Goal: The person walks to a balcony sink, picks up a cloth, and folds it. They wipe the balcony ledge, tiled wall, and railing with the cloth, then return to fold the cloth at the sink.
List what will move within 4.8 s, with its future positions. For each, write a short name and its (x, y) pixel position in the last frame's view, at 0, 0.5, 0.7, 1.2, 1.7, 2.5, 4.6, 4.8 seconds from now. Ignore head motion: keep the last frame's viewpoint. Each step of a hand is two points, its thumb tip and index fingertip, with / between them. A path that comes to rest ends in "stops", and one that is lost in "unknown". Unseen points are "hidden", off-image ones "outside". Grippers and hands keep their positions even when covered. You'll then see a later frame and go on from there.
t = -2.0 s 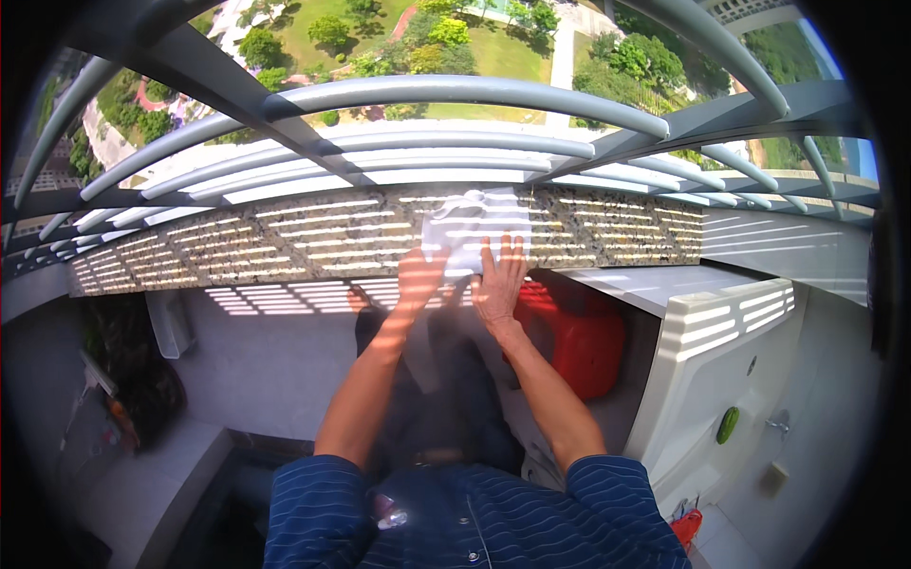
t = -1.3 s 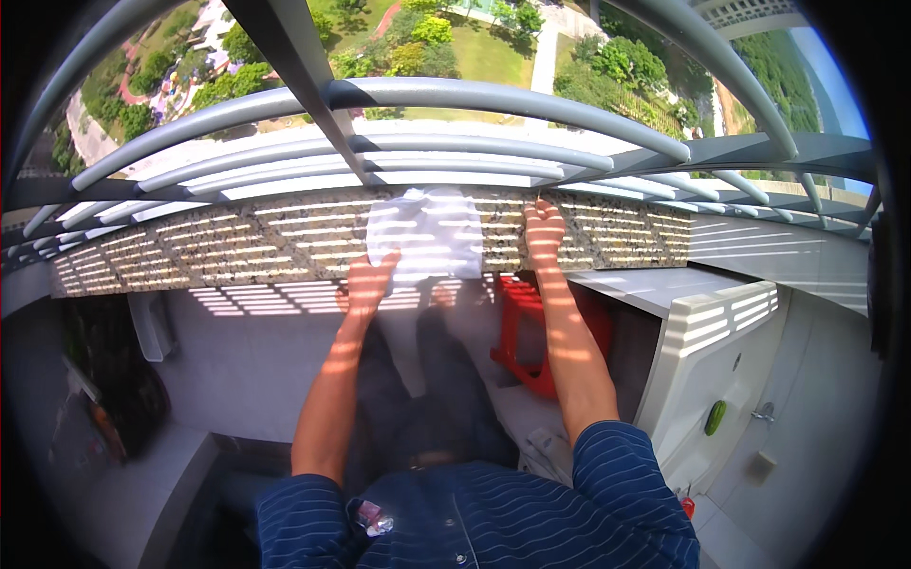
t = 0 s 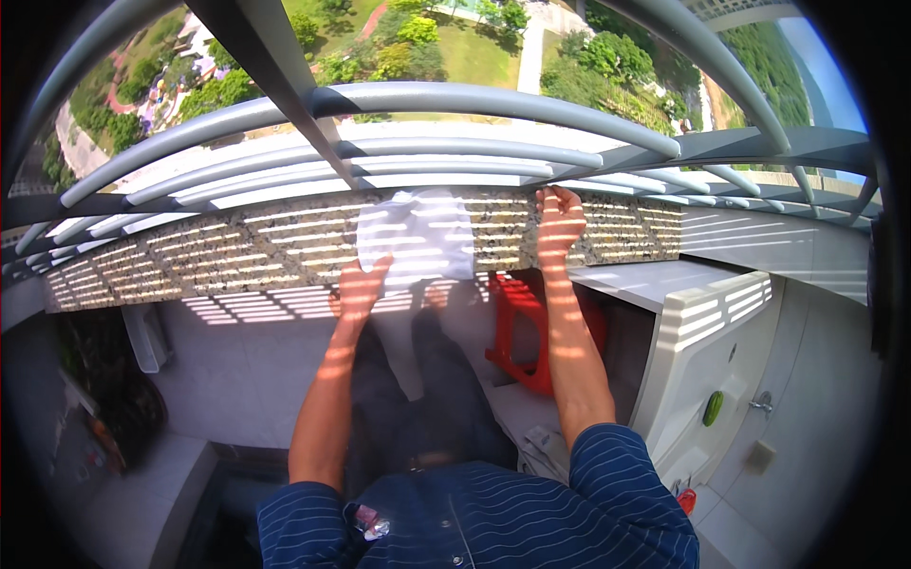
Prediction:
white cloth: (416, 238) (417, 237) (414, 237) (414, 237) (414, 236) (414, 235) (236, 262) (316, 257)
left hand: (388, 255)/(384, 258) (389, 255)/(385, 258) (388, 258)/(382, 260) (389, 257)/(384, 259) (388, 257)/(383, 258) (406, 288)/(380, 245) (239, 302)/(233, 272) (320, 305)/(320, 270)
right hand: (548, 186)/(550, 184) (546, 188)/(546, 186) (542, 186)/(544, 185) (542, 185)/(544, 186) (541, 185)/(542, 186) (429, 293)/(424, 240) (255, 289)/(240, 266) (342, 295)/(327, 269)

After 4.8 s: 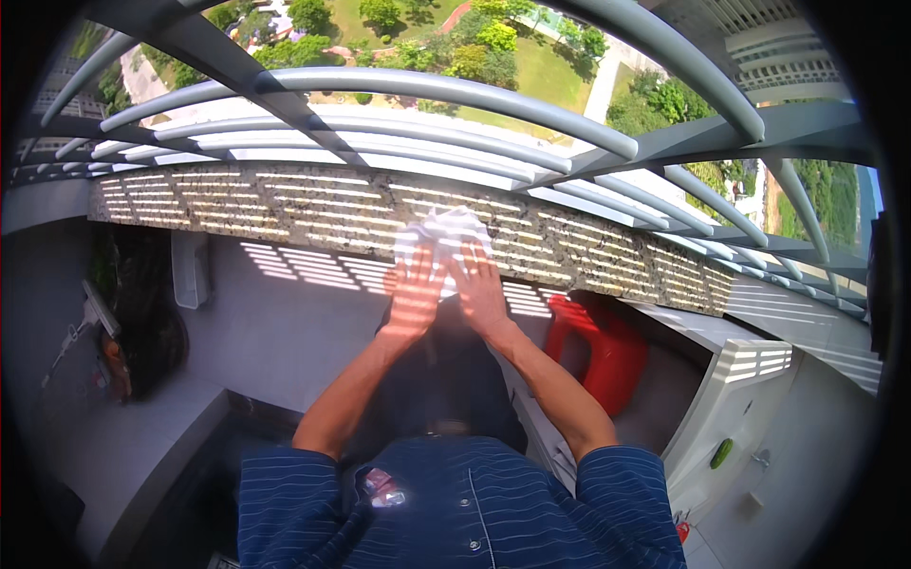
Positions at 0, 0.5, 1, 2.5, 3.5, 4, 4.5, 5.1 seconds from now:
white cloth: (443, 242) (506, 234) (303, 176) (244, 171) (253, 190) (186, 171) (115, 174) (124, 204)
left hand: (431, 287)/(445, 255) (509, 247)/(516, 225) (291, 200)/(295, 177) (240, 192)/(243, 174) (255, 213)/(250, 192) (182, 181)/(183, 165) (112, 186)/(113, 173) (130, 226)/(125, 211)
right hand: (459, 283)/(453, 256) (510, 272)/(509, 245) (317, 208)/(307, 178) (256, 198)/(249, 176) (260, 225)/(247, 206) (196, 193)/(191, 178) (124, 183)/(116, 174) (134, 208)/(126, 206)

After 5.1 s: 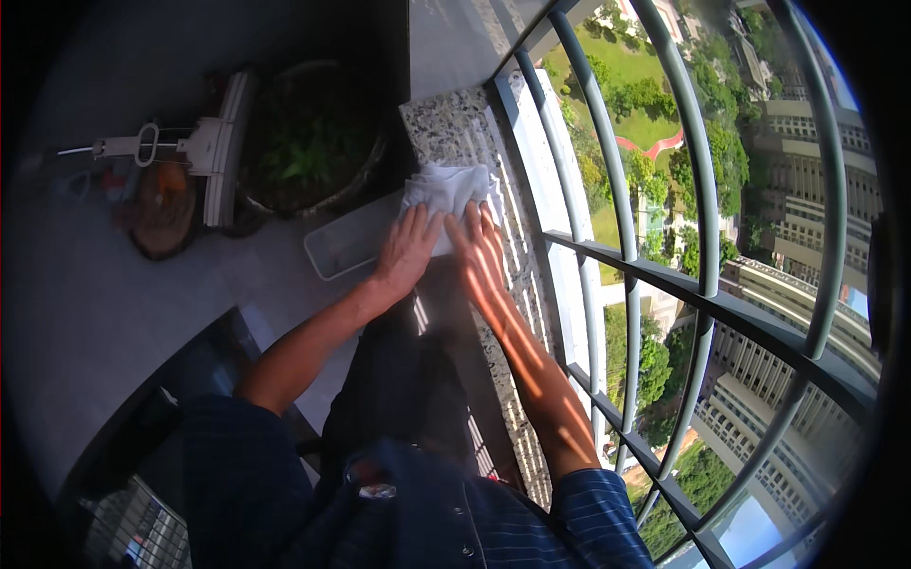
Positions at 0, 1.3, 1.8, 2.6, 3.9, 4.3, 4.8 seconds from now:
white cloth: (448, 198) (513, 254) (495, 326) (414, 465) (444, 528) (424, 503) (392, 513)
left hand: (422, 237)/(439, 208) (484, 253)/(499, 241) (457, 335)/(484, 328) (433, 466)/(435, 468) (457, 540)/(456, 531) (439, 518)/(436, 508) (404, 530)/(400, 518)
right hand: (457, 243)/(451, 213) (494, 284)/(505, 261) (477, 353)/(488, 333) (413, 469)/(416, 462) (425, 537)/(429, 524) (406, 505)/(404, 496) (368, 512)/(374, 504)

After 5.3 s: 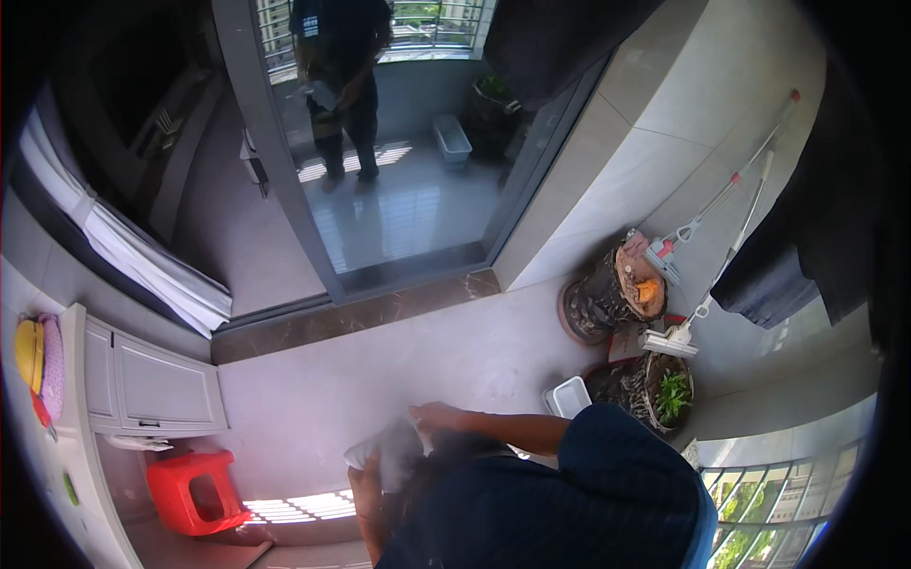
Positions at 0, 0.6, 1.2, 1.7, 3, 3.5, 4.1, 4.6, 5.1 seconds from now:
white cloth: (387, 452) (372, 465) (420, 444) (522, 419) (581, 291) (579, 232) (564, 191) (615, 107) (612, 107)
left hand: (376, 450)/(377, 440) (360, 456)/(367, 455) (416, 444)/(413, 435) (528, 415)/(524, 409) (589, 279)/(586, 278) (569, 219)/(564, 216) (553, 183)/(550, 178) (607, 99)/(605, 88) (610, 104)/(606, 90)
right hand: (409, 412)/(412, 420) (454, 469)/(461, 456) (457, 461)/(463, 457) (558, 409)/(532, 417) (583, 317)/(581, 305) (598, 250)/(597, 244) (576, 208)/(570, 196) (636, 130)/(627, 111) (628, 137)/(622, 118)

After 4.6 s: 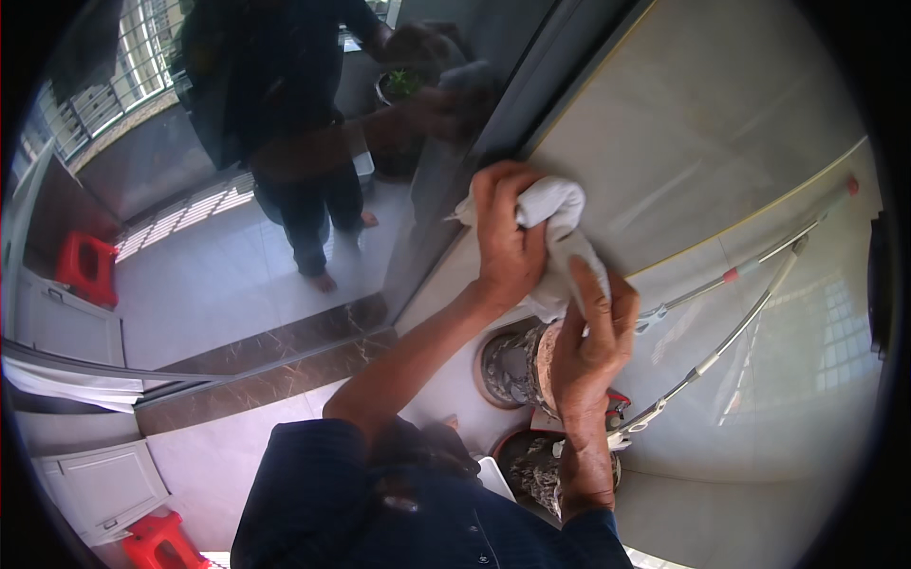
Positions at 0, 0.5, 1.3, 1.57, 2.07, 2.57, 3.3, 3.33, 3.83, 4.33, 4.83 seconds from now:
white cloth: (552, 235) (548, 220) (590, 213) (749, 73) (597, 265) (593, 265) (579, 263) (581, 260) (635, 235) (625, 201) (644, 224)
left hand: (542, 201)/(542, 177) (549, 203)/(543, 177) (560, 139)/(570, 120) unknown
right hand: (586, 297)/(578, 260) (569, 293)/(563, 260) (615, 279)/(627, 249) (788, 151)/(823, 134) (647, 245)/(662, 232) (629, 254)/(658, 233) (558, 270)/(602, 256) (555, 271)/(598, 252) (613, 251)/(657, 215) (598, 226)/(632, 190) (631, 234)/(661, 224)

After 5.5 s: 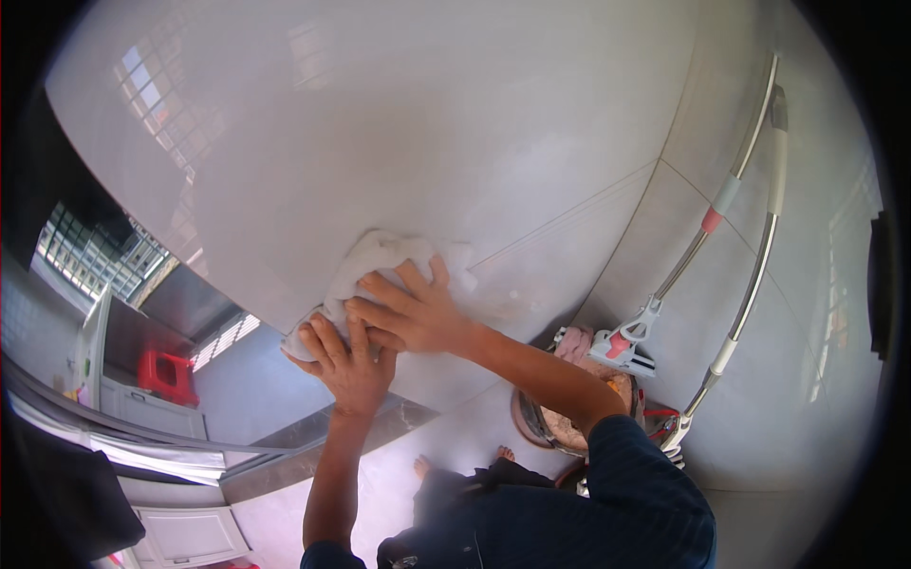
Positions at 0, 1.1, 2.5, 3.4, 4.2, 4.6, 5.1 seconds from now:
white cloth: (377, 282) (444, 269) (614, 193) (448, 309) (429, 360) (407, 363) (398, 391)
left hand: (385, 328)/(357, 304) (436, 309)/(427, 285) (600, 216)/(623, 190) (437, 338)/(429, 320) (416, 381)/(426, 363) (394, 382)/(405, 367) (394, 381)/(401, 373)
right hand: (365, 328)/(355, 299) (432, 300)/(431, 271) (600, 209)/(622, 194) (440, 330)/(442, 302) (424, 379)/(445, 351) (408, 373)/(432, 359) (410, 381)/(415, 361)

